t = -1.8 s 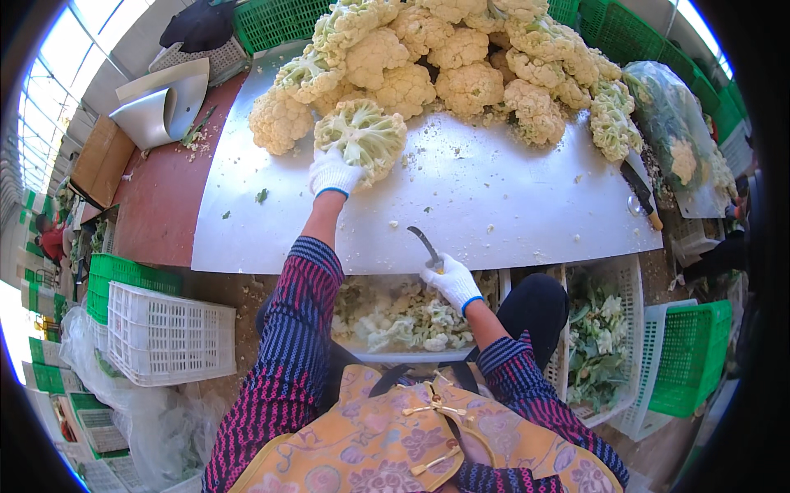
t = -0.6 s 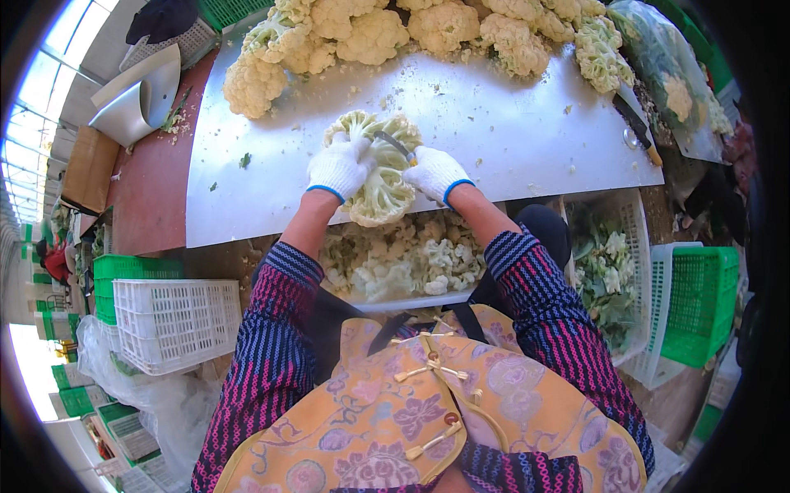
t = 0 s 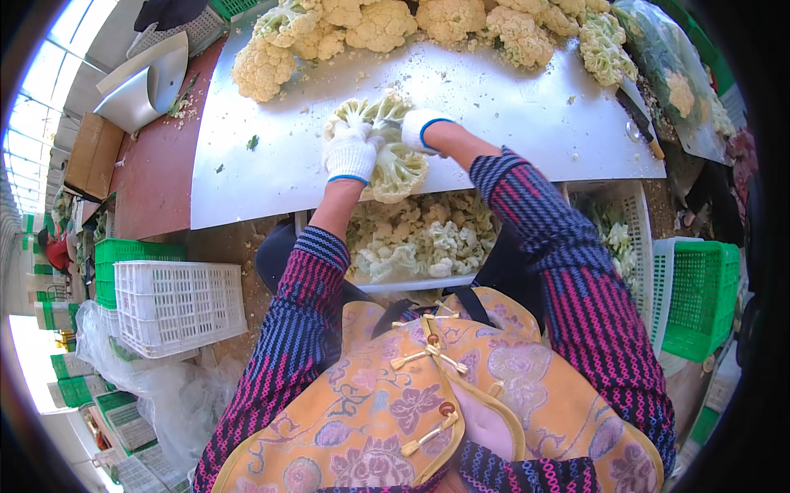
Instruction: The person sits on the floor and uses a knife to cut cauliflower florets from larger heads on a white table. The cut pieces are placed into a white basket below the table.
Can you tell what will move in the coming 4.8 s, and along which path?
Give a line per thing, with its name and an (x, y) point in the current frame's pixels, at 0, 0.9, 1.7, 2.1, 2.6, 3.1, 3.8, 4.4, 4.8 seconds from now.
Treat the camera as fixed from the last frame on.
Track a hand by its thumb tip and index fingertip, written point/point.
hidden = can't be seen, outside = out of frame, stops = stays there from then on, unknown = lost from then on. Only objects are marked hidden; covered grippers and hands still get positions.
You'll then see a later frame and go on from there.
curved knife: (395, 121) hidden (427, 152) (417, 157) (408, 144) (398, 130) (415, 114) (404, 136) (391, 127)
cauliflower head: (380, 148) (385, 150) (389, 161) (382, 164) (380, 165) (377, 163) (372, 168) (383, 169) (395, 168)
left hand: (379, 139)/(368, 128) (383, 141)/(373, 134) (387, 153)/(377, 129) (386, 155)/(377, 142) (384, 146)/(369, 140) (384, 150)/(372, 140) (368, 148)/(353, 124) (378, 134)/(356, 120) (378, 136)/(356, 133)
right hand: (413, 143)/(414, 144) (416, 148)/(422, 144) (415, 185)/(422, 186) (411, 189)/(419, 183) (414, 169)/(416, 170) (412, 148)/(414, 147) (418, 141)/(423, 144) (399, 163)/(411, 164) (403, 139)/(410, 136)

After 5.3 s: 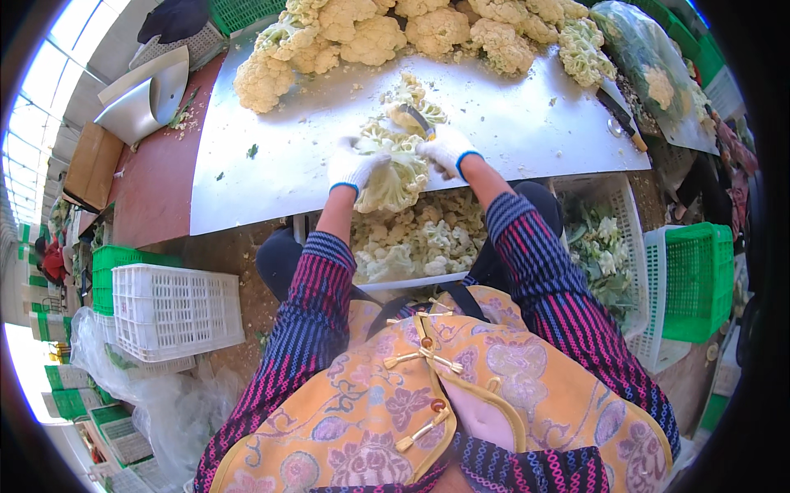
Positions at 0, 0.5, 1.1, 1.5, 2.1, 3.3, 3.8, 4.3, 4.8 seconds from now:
curved knife: (421, 121) (419, 163) (398, 145) (411, 163) hidden (400, 161) (398, 151) (396, 142) (381, 148)
cauliflower head: (389, 173) (388, 181) (392, 187) (396, 183) (381, 180) (384, 167) (379, 165) (374, 163) (364, 163)
left hand: (389, 157)/(359, 141) (387, 164)/(376, 133) (391, 158)/(370, 141) (385, 155)/(358, 145) (367, 142)/(355, 147) (382, 135)/(347, 137) (374, 125)/(341, 130) (378, 143)/(366, 114) (362, 138)/(355, 120)
right hand: (416, 156)/(427, 152) (415, 191)/(424, 186) (397, 162)/(411, 164) (404, 184)/(407, 188) (389, 165)/(400, 167) (393, 185)/(403, 186) (380, 163)/(385, 164) (393, 172)/(393, 170) (379, 165)/(384, 166)

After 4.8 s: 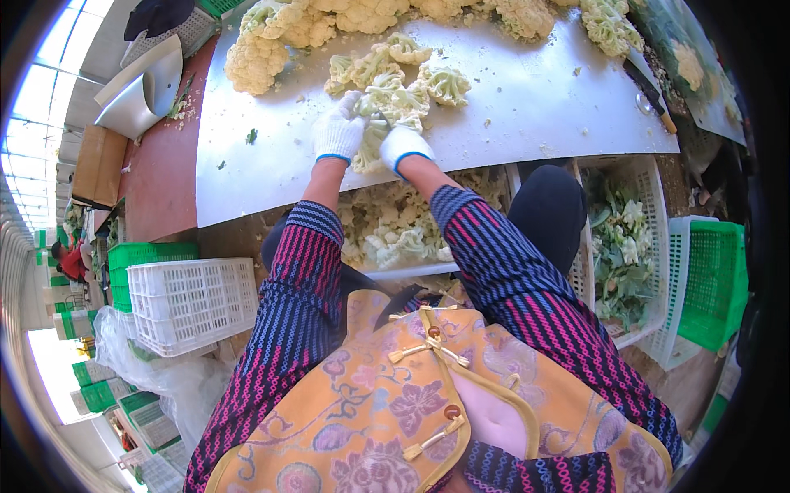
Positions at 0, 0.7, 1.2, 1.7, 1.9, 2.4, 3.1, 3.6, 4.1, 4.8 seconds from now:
curved knife: (386, 126) (362, 120) (364, 122) (366, 124) (367, 125) (388, 160) (421, 162) (387, 158) (384, 170) (457, 138)
cauliflower head: (369, 143) (351, 113) (331, 117) (330, 123) (317, 135) (609, 147) hidden hidden hidden hidden
small cauliflower floret: hidden hidden hidden hidden hidden (307, 149) (322, 141) (351, 152) (357, 156) (384, 157)
left hand: (365, 116)/(356, 97) (325, 110)/(322, 106) (319, 114)/(314, 114) (308, 118)/(311, 117) (298, 135)/(309, 121) (590, 134)/(588, 120) (319, 143)/(312, 142) (350, 156)/(339, 146) (354, 157)/(344, 150) (364, 153)/(355, 143)
right hand: (384, 146)/(391, 145) (360, 137)/(378, 132) (354, 138)/(365, 129) (362, 140)/(368, 136) (379, 142)/(385, 136) (403, 182)/(409, 175) (417, 189)/(431, 184) (397, 181)/(405, 169) (394, 184)/(399, 176) (448, 170)/(456, 166)

